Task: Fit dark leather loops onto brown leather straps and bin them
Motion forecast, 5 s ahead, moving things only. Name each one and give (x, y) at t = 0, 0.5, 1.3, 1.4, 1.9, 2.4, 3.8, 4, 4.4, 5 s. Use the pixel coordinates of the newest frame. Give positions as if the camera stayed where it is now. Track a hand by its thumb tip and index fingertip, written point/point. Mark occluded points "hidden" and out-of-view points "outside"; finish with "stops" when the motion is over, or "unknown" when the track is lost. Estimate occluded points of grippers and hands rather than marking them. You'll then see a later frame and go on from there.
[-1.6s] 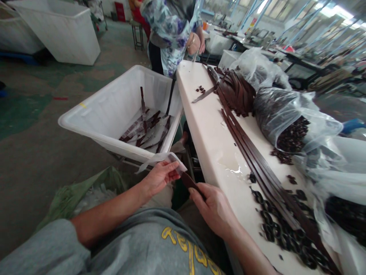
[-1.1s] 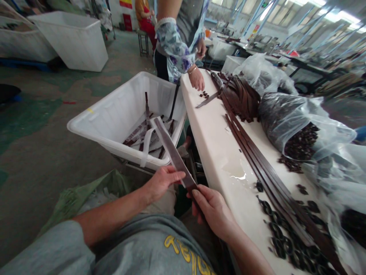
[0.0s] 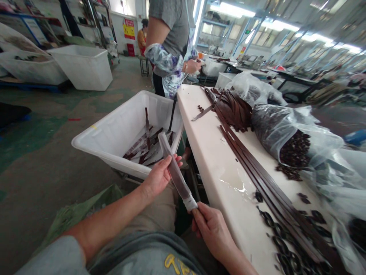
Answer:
brown leather strap: (196, 212) (197, 213) (208, 199) (223, 216) outside outside outside outside outside outside
clear plastic sleeve: (174, 170) (185, 190) (200, 185) (208, 190) outside outside outside outside outside outside
left hand: (175, 163)/(179, 162) (171, 158)/(172, 158) (184, 160)/(183, 161) (183, 154)/(187, 160) (256, 217)/(248, 214) (267, 232)/(259, 227) (300, 241)/(278, 239) (307, 260)/(288, 258) (306, 259)/(313, 259) (311, 218)/(307, 218)
right hand: (190, 205)/(192, 220) (200, 218)/(203, 237) (269, 258)/(239, 239) outside/(253, 261) outside outside (296, 247)/(291, 238) (308, 265)/(302, 260) (317, 263)/(307, 264) (302, 254)/(304, 260)

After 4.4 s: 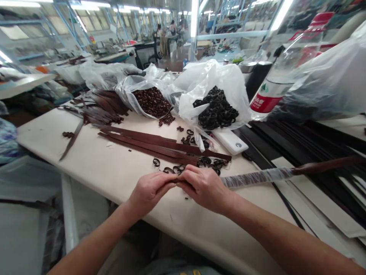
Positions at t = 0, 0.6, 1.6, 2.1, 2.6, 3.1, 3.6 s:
brown leather strap: (266, 176) (275, 172) (278, 187) (283, 197) (274, 199) (271, 204) (262, 205)
clear plastic sleeve: (257, 177) (261, 174) (266, 187) (269, 198) (265, 200) (268, 204) (262, 205)
small dark leather loop: hidden (182, 129) (170, 175) (171, 186) (162, 186) (161, 187) (158, 184)
left hand: (175, 185)/(179, 179) (186, 139)/(186, 140) (171, 174)/(169, 167) (172, 192)/(170, 180) (161, 187)/(160, 180) stops
right hand: (177, 182)/(181, 184) (181, 177)/(184, 178) (179, 177)/(180, 178) (174, 188)/(178, 192) (170, 192)/(177, 193) (169, 192)/(172, 191) (170, 192)/(174, 188)

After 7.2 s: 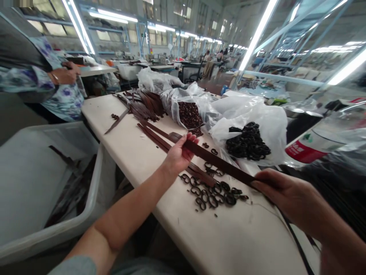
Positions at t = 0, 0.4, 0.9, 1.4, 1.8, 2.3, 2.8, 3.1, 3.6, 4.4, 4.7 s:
brown leather strap: (232, 170) (263, 175) (270, 209) (273, 212) (276, 207) (328, 212) (319, 211) (307, 212) (307, 214) (300, 222) (291, 231)
small dark leather loop: hidden hidden hidden hidden hidden (208, 157) (204, 164) (200, 170) (198, 177) (208, 180) (195, 177)
left hand: (186, 136)/(189, 134) (177, 159)/(180, 161) (194, 186)/(190, 170) (194, 192)/(197, 182) (199, 188)/(203, 189) (209, 158)/(210, 156) (212, 161)/(208, 159) (200, 170)/(199, 164) (199, 174)/(197, 170) (210, 182)/(209, 176) (196, 175)/(195, 171)

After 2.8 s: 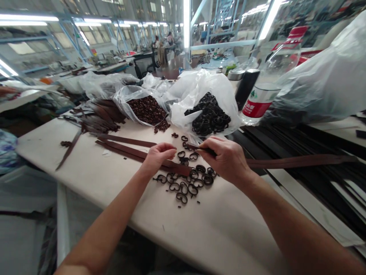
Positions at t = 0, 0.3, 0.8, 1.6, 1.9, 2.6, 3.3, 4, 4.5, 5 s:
brown leather strap: (266, 163) (257, 170) (255, 174) (252, 183) (250, 193) (246, 205) (224, 201) (163, 189) (325, 199) (317, 230)
small dark leather loop: (171, 157) (164, 167) (161, 178) (171, 176) (157, 179) (151, 179) (159, 180) (105, 238) (269, 246) (298, 274)
left hand: (178, 151)/(175, 149) (162, 169)/(164, 161) (157, 175)/(160, 170) (171, 178)/(173, 170) (156, 177)/(158, 172) (149, 178)/(150, 175) (162, 183)/(163, 176) (153, 205)/(149, 193) (180, 183)/(180, 186) (200, 148)/(199, 150)
right hand: (197, 149)/(201, 152) (183, 167)/(186, 168) (174, 182)/(177, 181) (175, 178)/(178, 183) (171, 183)/(176, 178) (169, 191)/(178, 187) (170, 190)/(178, 188) (193, 154)/(177, 158) (319, 94)/(314, 86) (270, 118)/(256, 118)

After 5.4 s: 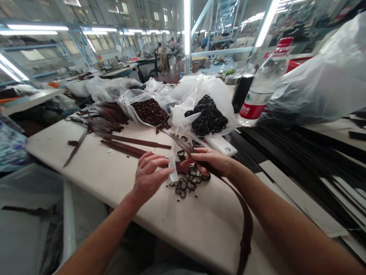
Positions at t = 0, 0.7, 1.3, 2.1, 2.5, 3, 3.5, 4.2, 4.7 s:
brown leather strap: (245, 206) (233, 214) (235, 208) (212, 208) (206, 216) (203, 217) (196, 215) (171, 216) outside
small dark leather loop: (245, 247) (238, 263) (241, 259) hidden hidden hidden hidden hidden hidden
clear plastic sleeve: (173, 162) (176, 178) (182, 173) (163, 154) (150, 146) (155, 144) (153, 144) (134, 148) outside
left hand: (169, 171)/(174, 171) outside (183, 182)/(182, 175) (162, 152)/(162, 159) (150, 141)/(153, 146) (150, 142)/(153, 145) (151, 148)/(156, 148) (135, 157)/(141, 157) outside
right hand: (190, 154)/(188, 157) (180, 167)/(180, 168) (182, 172)/(185, 172) (183, 159)/(187, 171) (179, 177)/(189, 183) (178, 181)/(187, 187) (173, 180)/(182, 188) (156, 189)/(163, 202) outside

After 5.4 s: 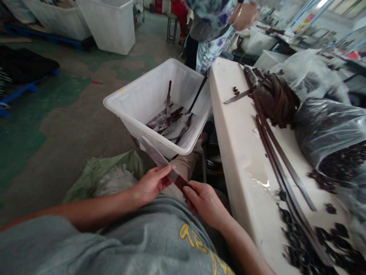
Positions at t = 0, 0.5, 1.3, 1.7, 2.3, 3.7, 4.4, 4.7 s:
brown leather strap: (193, 200) (193, 200) (202, 214) (211, 193) (222, 207) (246, 265) (227, 223) (234, 222)
clear plastic sleeve: (152, 150) (166, 161) (181, 179) (194, 143) (214, 173) (234, 242) hidden hidden
left hand: (171, 165)/(172, 166) (187, 181)/(188, 183) (172, 160)/(173, 162) (212, 190)/(212, 185) (219, 175)/(220, 171) (221, 185)/(216, 177) (232, 222)/(223, 208) (241, 226)/(232, 206)
right hand: (183, 187)/(186, 199) (189, 192)/(190, 204) (196, 214)/(199, 223) (207, 193)/(202, 200) (216, 200)/(211, 208) (257, 255)/(236, 249) (224, 227)/(224, 222) (235, 229)/(230, 228)

